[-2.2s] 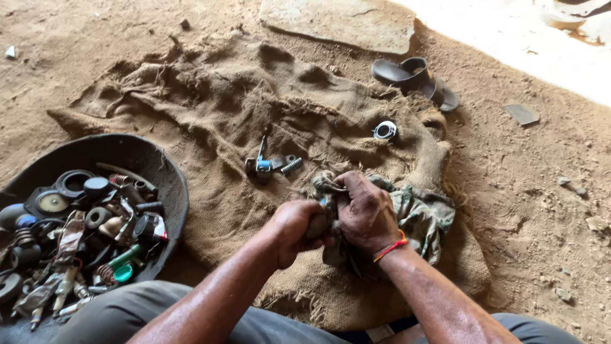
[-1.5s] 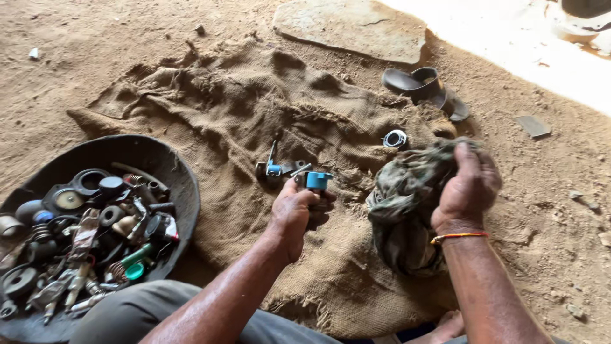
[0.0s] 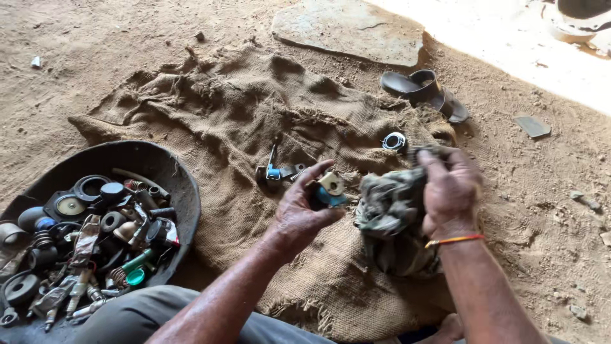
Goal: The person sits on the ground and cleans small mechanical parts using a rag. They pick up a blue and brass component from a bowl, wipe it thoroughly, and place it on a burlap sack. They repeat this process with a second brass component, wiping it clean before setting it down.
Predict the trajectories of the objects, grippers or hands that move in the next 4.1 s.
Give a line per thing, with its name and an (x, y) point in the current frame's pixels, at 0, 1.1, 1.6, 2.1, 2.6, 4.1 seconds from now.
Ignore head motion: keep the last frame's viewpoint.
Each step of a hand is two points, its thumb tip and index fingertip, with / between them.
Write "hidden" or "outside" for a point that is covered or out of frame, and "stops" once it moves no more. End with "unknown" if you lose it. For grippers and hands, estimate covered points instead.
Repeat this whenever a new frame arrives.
blue and brass component: (327, 191) (343, 209) (302, 195) (310, 200) (308, 198) (319, 195)
dirty green patterned rag: (396, 215) (417, 226) (394, 212) (406, 228) (407, 230) (397, 228)
left hand: (345, 215)/(333, 164) (360, 232)/(350, 185) (287, 171)/(309, 181) (296, 176)/(327, 184) (287, 167)/(312, 187) (300, 173)/(323, 184)
right hand: (424, 156)/(426, 156) (356, 185)/(355, 192) (447, 139)/(423, 146) (322, 198)/(321, 177) (349, 188)/(342, 195) (338, 196)/(332, 198)

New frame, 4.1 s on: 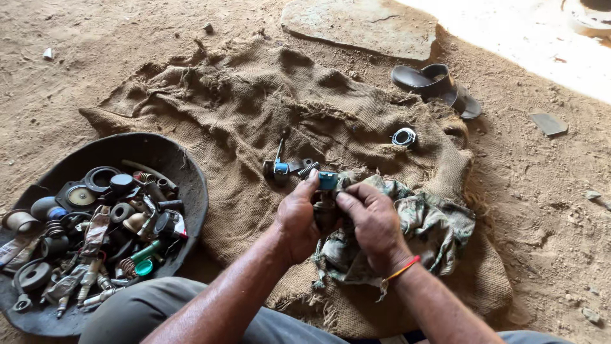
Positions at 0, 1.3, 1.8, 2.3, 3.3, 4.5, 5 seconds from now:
blue and brass component: (327, 193) (330, 183) (338, 185) (310, 166) (312, 174) (315, 181) (325, 174)
dirty green patterned rag: (406, 227) (408, 228) (419, 235) (371, 231) (402, 226) (410, 231) (403, 237)
left hand: (307, 170)/(331, 182) (323, 185)/(344, 189) (318, 177)/(335, 182) (301, 165)/(320, 167) (318, 186)/(325, 183) (321, 185)/(327, 184) (330, 184)/(336, 182)
right hand: (346, 195)/(340, 196) (331, 209)/(338, 189) (362, 208)/(352, 197) (378, 190)/(372, 178) (345, 206)/(334, 196) (338, 193)/(341, 187) (348, 190)/(343, 185)

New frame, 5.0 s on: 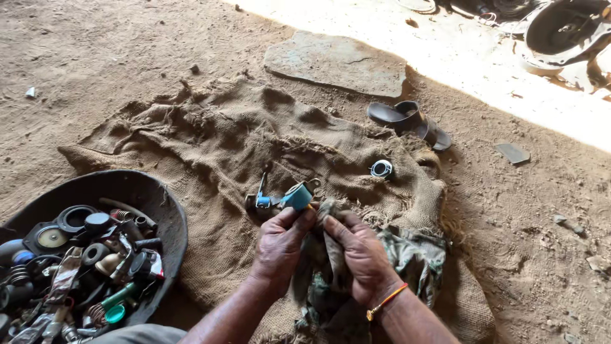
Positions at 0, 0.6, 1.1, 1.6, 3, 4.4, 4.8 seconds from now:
blue and brass component: (305, 204) (306, 210) (302, 209) (304, 204) (321, 216) (297, 216) (309, 226)
dirty green patterned rag: (382, 266) (385, 269) (361, 276) (385, 264) (366, 275) (366, 258) (358, 279)
left hand: (309, 215)/(316, 212) (311, 218)/(319, 214) (303, 212)/(312, 208) (302, 212)/(311, 212) (327, 221)/(324, 233) (290, 203)/(308, 225) (296, 205)/(321, 227)
right hand: (327, 220)/(322, 215) (335, 214)/(334, 217) (337, 215)/(329, 208) (303, 245)/(309, 232) (352, 220)/(346, 222) (421, 186)/(402, 180) (333, 214)/(328, 206)

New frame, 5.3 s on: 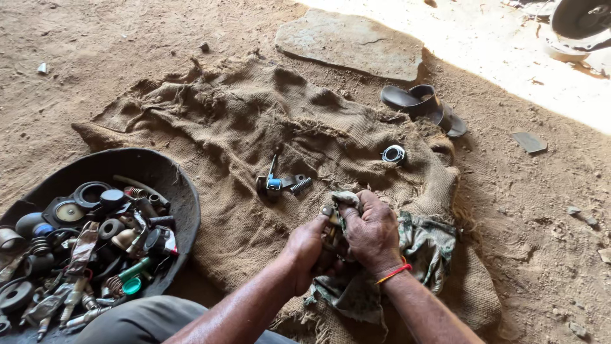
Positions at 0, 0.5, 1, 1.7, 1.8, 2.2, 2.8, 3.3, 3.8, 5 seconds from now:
blue and brass component: (330, 225) (319, 218) (324, 213) (310, 192) (308, 189) (309, 184) (319, 187) (300, 189) (316, 186) (309, 190)
dirty green patterned rag: (391, 256) (373, 262) (369, 253) (392, 251) (392, 252) (366, 254) (393, 250) (381, 254) (388, 244) (393, 248)
left hand: (324, 210)/(341, 232) (316, 202)/(331, 219) (311, 195)/(331, 211) (294, 186)/(318, 195) (289, 185)/(314, 192) (296, 174)/(314, 177) (310, 185)/(327, 195) (278, 172)/(301, 175) (299, 181)/(325, 191) (289, 176)/(309, 183)
right hand: (345, 203)/(346, 208) (349, 203)/(342, 193) (382, 187)/(379, 187) (322, 226)/(311, 219) (329, 227)/(316, 225) (352, 205)/(340, 199) (330, 219)/(320, 213) (347, 217)/(341, 207) (310, 224)/(307, 214) (325, 226)/(318, 218)

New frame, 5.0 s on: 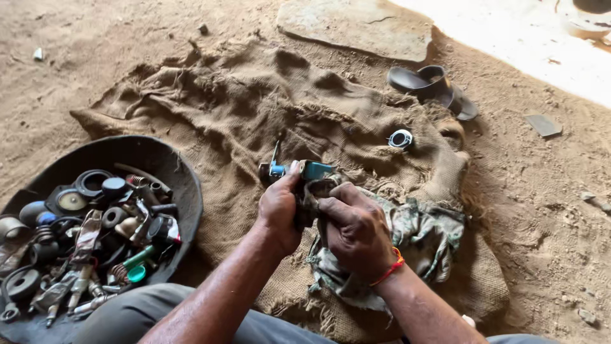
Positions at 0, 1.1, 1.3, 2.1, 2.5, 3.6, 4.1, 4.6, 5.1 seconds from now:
blue and brass component: (313, 180) (300, 177) (317, 187) (303, 187) (301, 192) (306, 175) (311, 178) (317, 183) (315, 184)
dirty green patterned rag: (401, 239) (419, 198) (417, 190) (418, 194) (419, 203) (417, 198) (420, 196) (423, 198) (422, 201)
left hand: (293, 165)/(313, 172) (260, 150)/(306, 163) (286, 158)/(324, 176) (269, 155)/(318, 175) (281, 166)/(310, 183) (311, 177)/(317, 180) (317, 182)/(322, 183) (325, 190)/(330, 189) (320, 190)/(326, 188)
right hand: (329, 216)/(322, 208) (356, 206)/(356, 207) (349, 195)/(344, 189) (345, 206)/(335, 198) (312, 222)/(318, 210) (330, 205)/(338, 201) (343, 193)/(346, 195) stops

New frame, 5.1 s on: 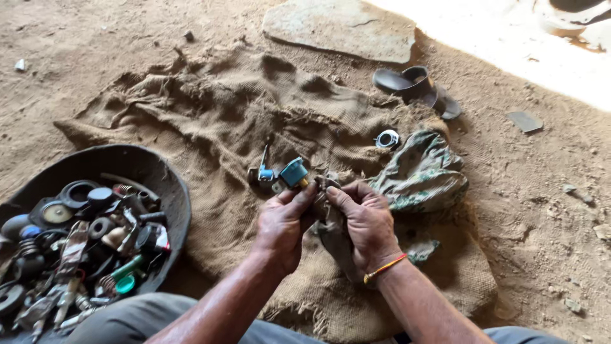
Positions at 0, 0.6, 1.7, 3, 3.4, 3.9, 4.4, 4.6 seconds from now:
blue and brass component: (302, 181) (310, 172) (293, 174) (307, 176) (321, 183) (333, 182) (358, 168) (359, 182)
left hand: (307, 186)/(313, 184) (316, 183)/(324, 177) (296, 175)/(310, 176) (291, 173)/(313, 179) (298, 173)/(322, 170) (314, 177)/(314, 167) (329, 196)/(322, 163) (343, 224)/(315, 156)
right hand: (331, 186)/(334, 193) (337, 183)/(324, 185) (359, 183)/(357, 179) (364, 179)/(357, 174) (331, 193)/(318, 190) (329, 192)/(319, 188) (359, 179)/(343, 179) (345, 185)/(340, 183)

